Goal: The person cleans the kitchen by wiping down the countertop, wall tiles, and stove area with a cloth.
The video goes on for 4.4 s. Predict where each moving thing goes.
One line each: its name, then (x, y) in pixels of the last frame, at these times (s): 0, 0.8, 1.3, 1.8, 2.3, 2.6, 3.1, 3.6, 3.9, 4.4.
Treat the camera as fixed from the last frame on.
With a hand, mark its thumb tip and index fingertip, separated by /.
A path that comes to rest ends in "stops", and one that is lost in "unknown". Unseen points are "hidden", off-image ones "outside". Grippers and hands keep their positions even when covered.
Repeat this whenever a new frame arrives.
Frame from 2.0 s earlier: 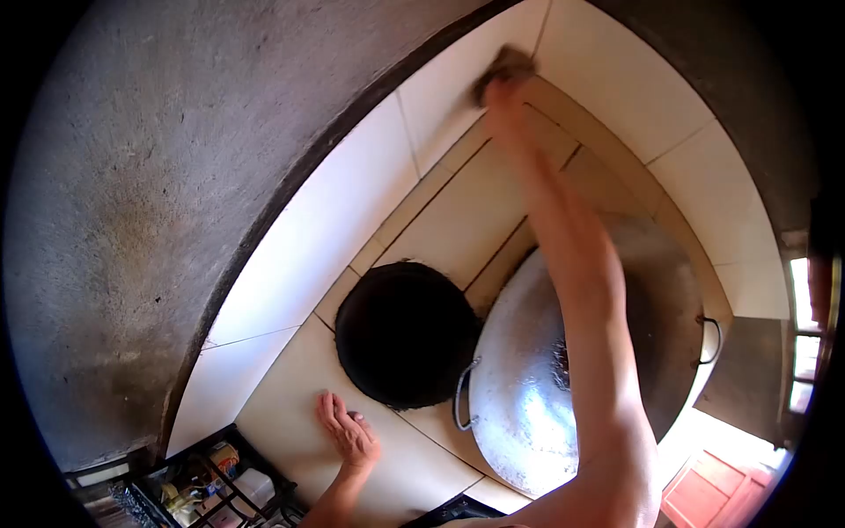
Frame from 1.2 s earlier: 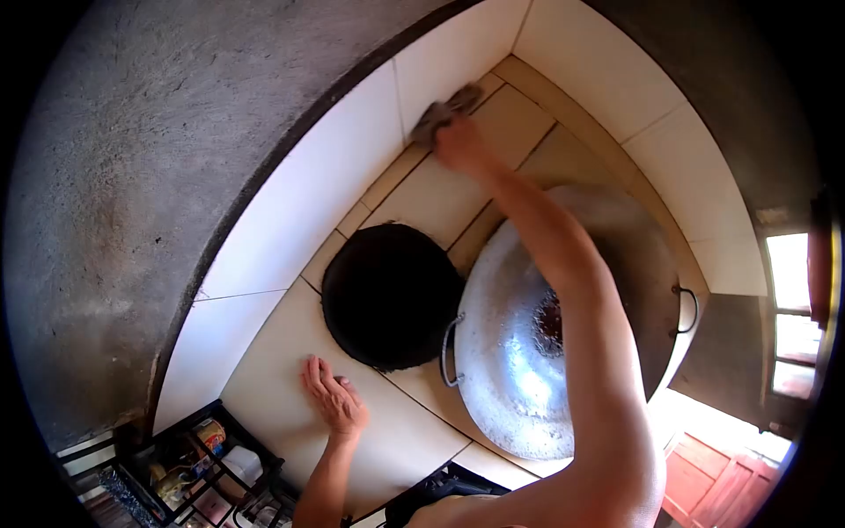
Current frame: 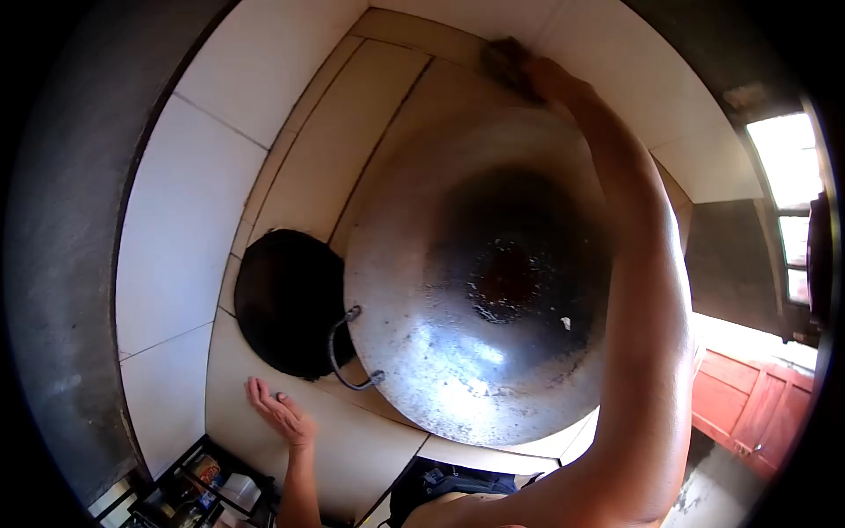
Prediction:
gray-brown cleaning cloth: (508, 65) (678, 404) (693, 417) (701, 399) (706, 382) (724, 350) (755, 359) (686, 262) (676, 259) (742, 233)
left hand: (283, 395)/(262, 381) (280, 395)/(262, 384) (265, 426)/(238, 411) outside outside outside (485, 521)/(463, 518) (545, 513)/(525, 520) (553, 511)/(533, 522) (454, 477)/(433, 487)
right hand: (529, 80)/(523, 75) (683, 409)/(678, 410) (704, 415)/(697, 416) (716, 398)/(708, 407) (718, 365)/(713, 374) (737, 353)/(729, 352) (791, 344)/(782, 341) (693, 272)/(701, 222) (678, 272)/(675, 261) (743, 231)/(742, 230)

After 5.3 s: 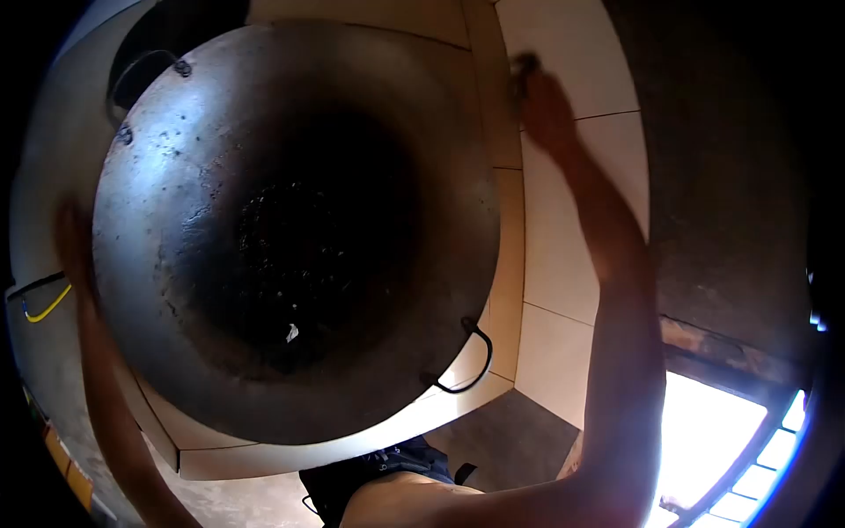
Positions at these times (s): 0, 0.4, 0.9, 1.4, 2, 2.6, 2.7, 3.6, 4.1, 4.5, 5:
gray-brown cleaning cloth: (524, 73) (562, 289) outside outside (496, 1) outside outside outside outside outside outside
right hand: (532, 103)/(531, 85) (569, 306)/(568, 281) outside (515, 10)/(518, 2) (499, 21)/(497, 14) outside outside outside outside outside outside

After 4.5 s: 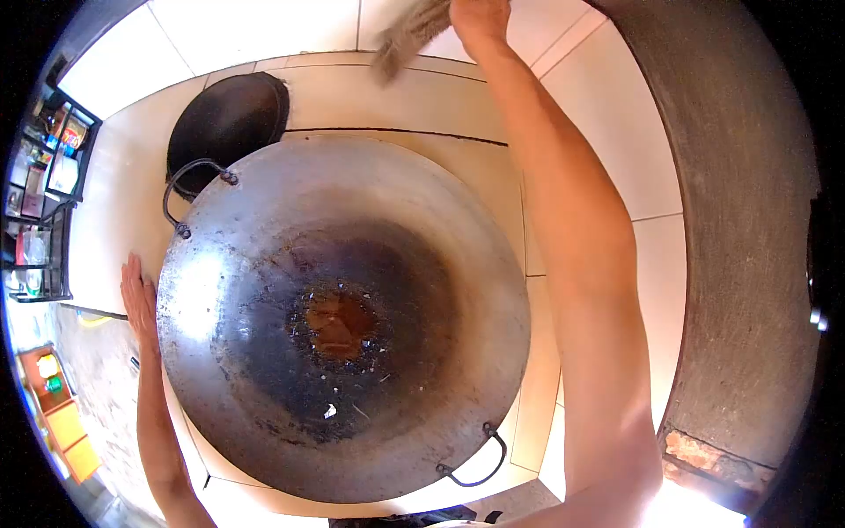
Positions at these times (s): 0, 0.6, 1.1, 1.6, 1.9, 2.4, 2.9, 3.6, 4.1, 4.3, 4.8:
gray-brown cleaning cloth: (409, 37) (382, 23) (394, 41) (365, 46) (429, 66) (527, 130) outside outside (512, 470) (501, 451) (553, 276)
right hand: outside outside (446, 20)/outside (338, 72)/(320, 45) (458, 80)/(451, 64) (543, 169)/(541, 163) outside outside (504, 493)/(546, 467) (480, 470)/(508, 450) (544, 306)/(543, 274)

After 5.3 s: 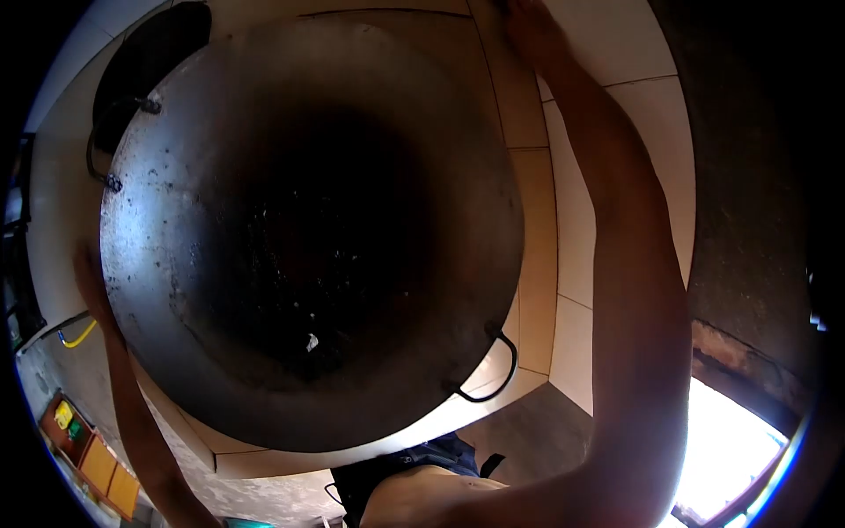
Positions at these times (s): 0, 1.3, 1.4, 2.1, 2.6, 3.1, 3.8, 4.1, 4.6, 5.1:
gray-brown cleaning cloth: (503, 7) (591, 119) (611, 24) (565, 341) outside outside (517, 25) (550, 368) (489, 526) outside
left hand: (94, 258)/(82, 245) (95, 255)/(81, 241) (96, 254)/(83, 239) (99, 248)/(87, 234) (98, 255)/(84, 239) (96, 257)/(80, 244) (96, 258)/(81, 243) (72, 293)/(65, 268) (205, 506)/(195, 498) (223, 515)/(214, 508)
right hand: (516, 25)/(512, 9) (611, 173)/(607, 132) (622, 117)/(621, 74) (597, 362)/(593, 333) outside outside (533, 84)/(531, 68) (542, 400)/(548, 388) (481, 522)/(464, 516) outside

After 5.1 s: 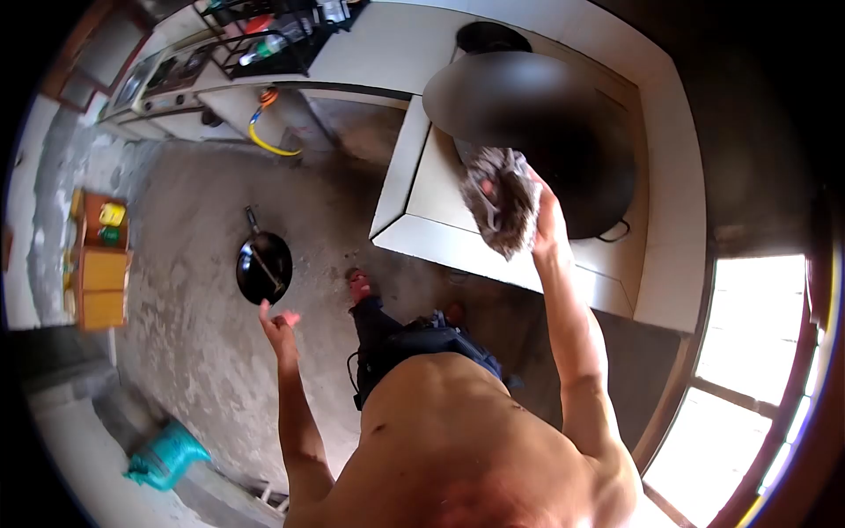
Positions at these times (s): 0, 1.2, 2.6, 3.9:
gray-brown cleaning cloth: (502, 199) (598, 15) (510, 22) (495, 9)
left hand: (282, 314)/(276, 304) (409, 66)/(402, 55) stops
right hand: (530, 168)/(506, 157) (617, 3)/outside (525, 28)/(523, 28) (509, 13)/(507, 13)

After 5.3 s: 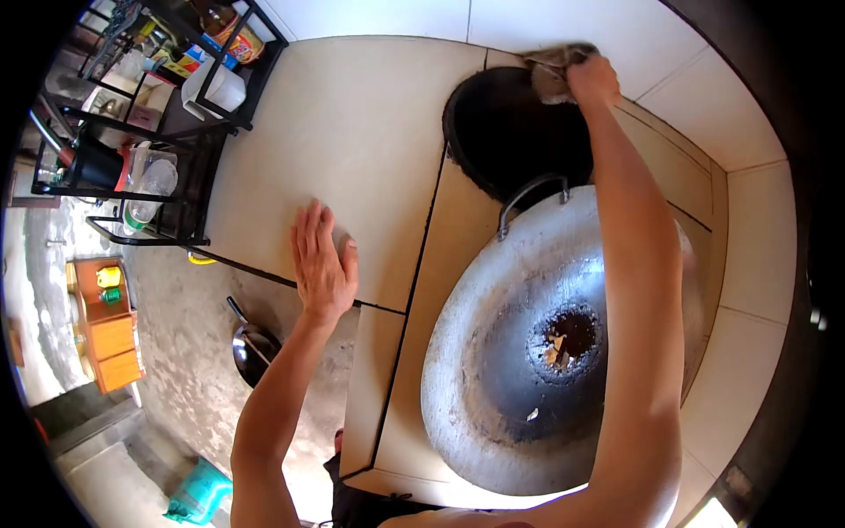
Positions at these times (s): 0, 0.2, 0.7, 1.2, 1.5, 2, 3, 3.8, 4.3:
gray-brown cleaning cloth: (554, 71) (520, 52) (546, 70) (512, 55) (544, 70) (529, 67) (608, 121) (668, 414) outside
right hand: (569, 58)/(579, 61) (544, 52)/(554, 51) (561, 62)/(572, 63) (538, 52)/(551, 53) (564, 62)/(577, 67) (548, 75)/(549, 69) (638, 147)/(625, 131) (652, 438)/(658, 430) outside

